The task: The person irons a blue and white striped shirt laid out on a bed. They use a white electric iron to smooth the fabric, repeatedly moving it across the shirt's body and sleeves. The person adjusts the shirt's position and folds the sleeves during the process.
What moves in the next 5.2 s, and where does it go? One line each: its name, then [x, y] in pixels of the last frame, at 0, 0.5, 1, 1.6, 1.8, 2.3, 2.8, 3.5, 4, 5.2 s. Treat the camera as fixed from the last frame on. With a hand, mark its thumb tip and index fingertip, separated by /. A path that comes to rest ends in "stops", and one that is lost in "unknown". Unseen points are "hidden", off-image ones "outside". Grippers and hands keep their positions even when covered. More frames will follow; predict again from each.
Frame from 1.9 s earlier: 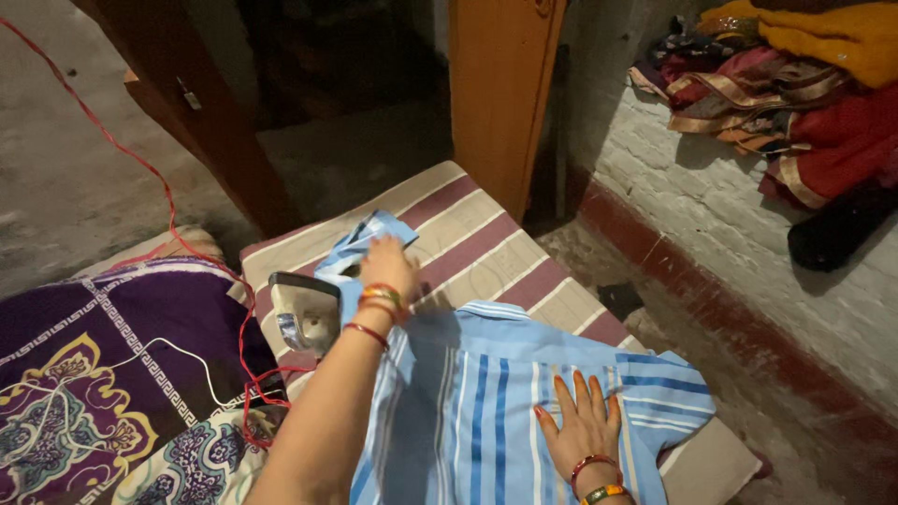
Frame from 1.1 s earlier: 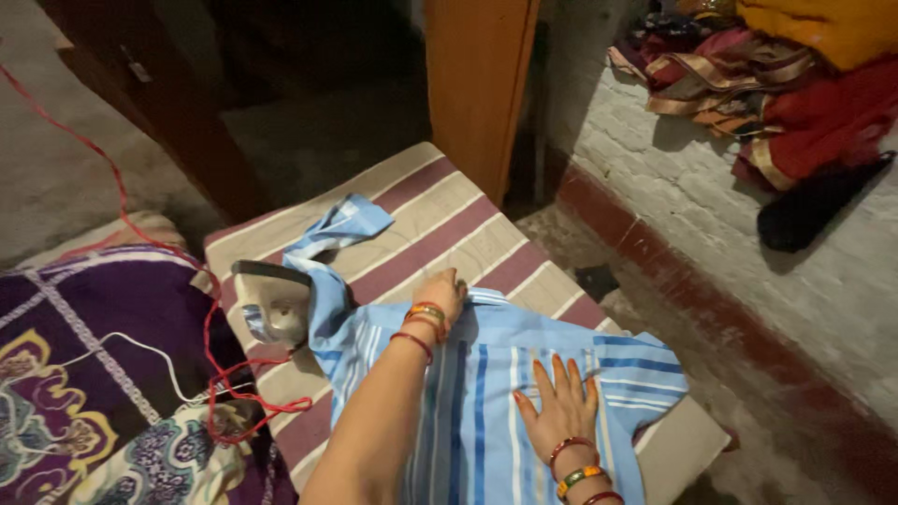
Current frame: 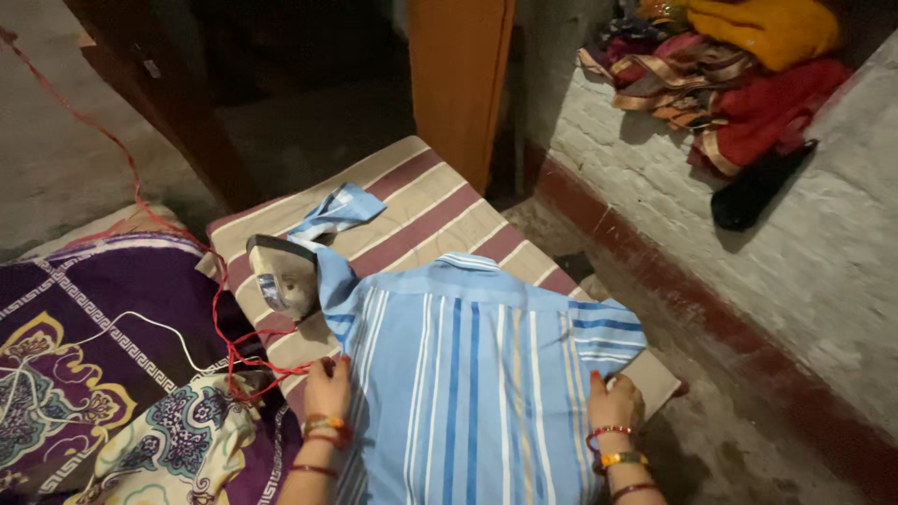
blue and white striped shirt: [471, 376] [470, 376] [469, 373] [471, 363] [467, 353] [467, 353] [468, 343] [470, 361] stops
left hand: [345, 358]/[332, 363] [344, 360]/[345, 364] [333, 375]/[321, 366] [421, 335]/[393, 309] [445, 326]/[425, 299] [447, 312]/[434, 286] [447, 298]/[437, 282] [448, 302]/[433, 281] [420, 396]/[407, 358] [407, 407]/[403, 375]
right hand: [592, 374]/[613, 383] [599, 366]/[615, 389] [607, 367]/[630, 363] [530, 347]/[557, 321] [498, 340]/[516, 311] [482, 314]/[495, 288] [508, 282]/[516, 269] [506, 328]/[526, 297] [529, 329]/[547, 302] [283, 310]/[293, 304]

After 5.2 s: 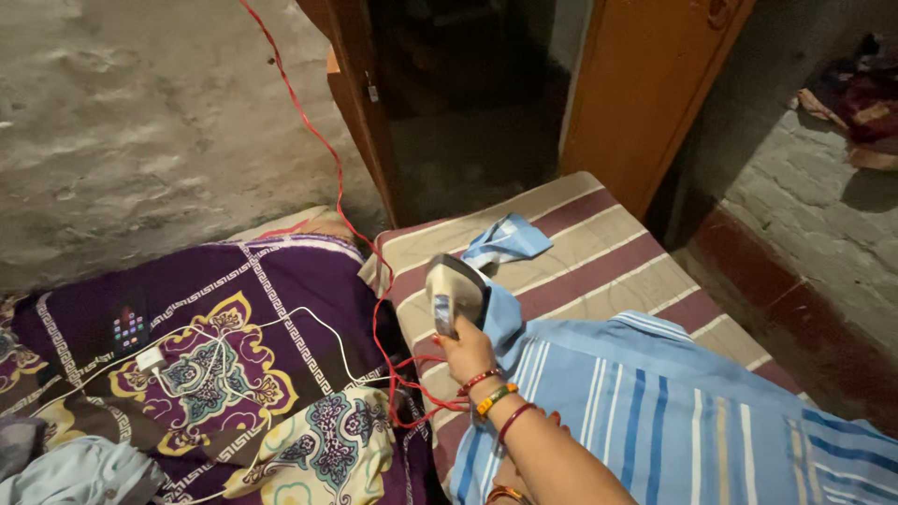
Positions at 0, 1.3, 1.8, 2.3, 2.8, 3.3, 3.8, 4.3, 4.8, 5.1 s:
white electric iron with red cord: [456, 295] [567, 436] [536, 370] [555, 376] [572, 370] [595, 391] [662, 444] [693, 446] [722, 435] [735, 437]
left hand: [563, 476]/[556, 433] [504, 473]/[488, 443] [503, 464]/[494, 434] [508, 461]/[495, 435] [521, 466]/[491, 433] [521, 467]/[495, 434] [567, 449]/[546, 417] [581, 446]/[553, 411] stops
right hand: [437, 334]/[445, 328] [555, 388]/[558, 393] [529, 329]/[542, 337] [552, 332]/[568, 338] [565, 327]/[582, 333] [585, 351]/[601, 356] [649, 403]/[662, 406] [688, 401]/[707, 409] [724, 394]/[741, 405] [739, 394]/[759, 404]

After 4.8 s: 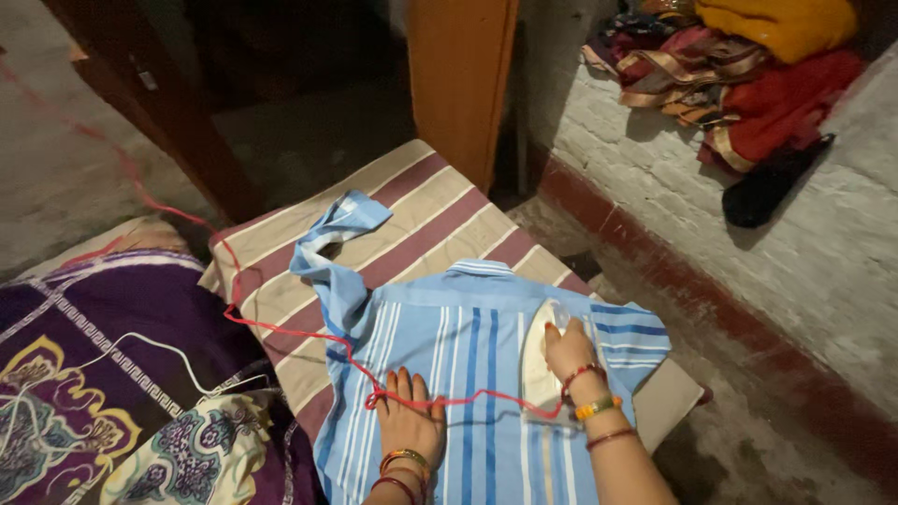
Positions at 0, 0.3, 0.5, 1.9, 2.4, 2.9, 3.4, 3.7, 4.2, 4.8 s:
white electric iron with red cord: [547, 359] [561, 358] [564, 360] [560, 380] [544, 368] [534, 339] [538, 334] [549, 364] [547, 338] [568, 343]
right hand: [549, 324]/[567, 331] [564, 322]/[583, 327] [570, 325]/[588, 331] [560, 341]/[575, 350] [538, 327]/[555, 334] [534, 303]/[549, 310] [539, 298]/[556, 303] [547, 326]/[562, 331] [546, 310]/[572, 305] [568, 321]/[596, 321]

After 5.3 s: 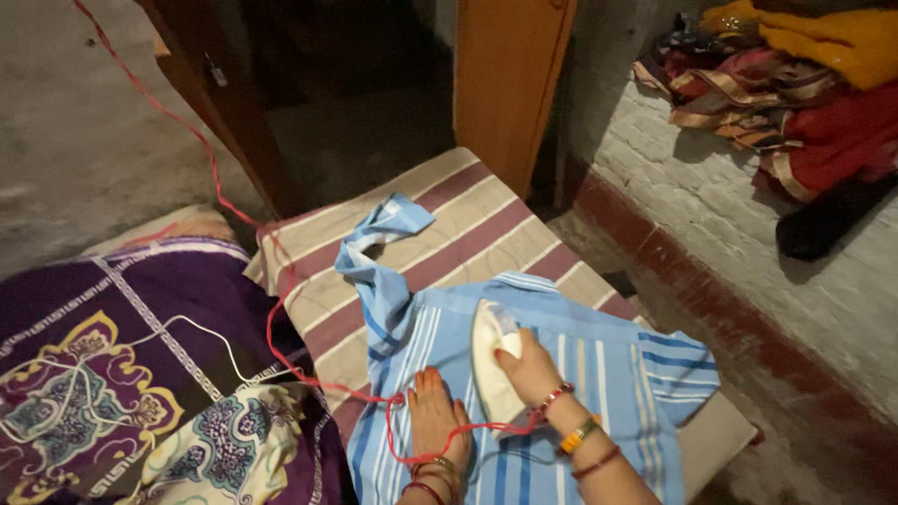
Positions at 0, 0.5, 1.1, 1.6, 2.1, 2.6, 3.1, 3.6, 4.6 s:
white electric iron with red cord: [500, 365] [465, 336] [474, 359] [432, 335] [433, 334] [425, 328] [455, 330] [489, 369] [578, 451]
left hand: [458, 403]/[434, 370] [450, 402]/[436, 368] [428, 442]/[405, 401] [405, 442]/[384, 411] [406, 442]/[385, 409] [404, 442]/[381, 407] [406, 441]/[382, 408] [415, 438]/[392, 408] [504, 422]/[491, 389]
right hand: [500, 351]/[514, 337] [457, 316]/[477, 303] [468, 339]/[488, 324] [425, 313]/[448, 303] [427, 306]/[454, 299] [422, 300]/[445, 291] [452, 308]/[475, 299] [486, 347]/[510, 334] [577, 428]/[603, 419]

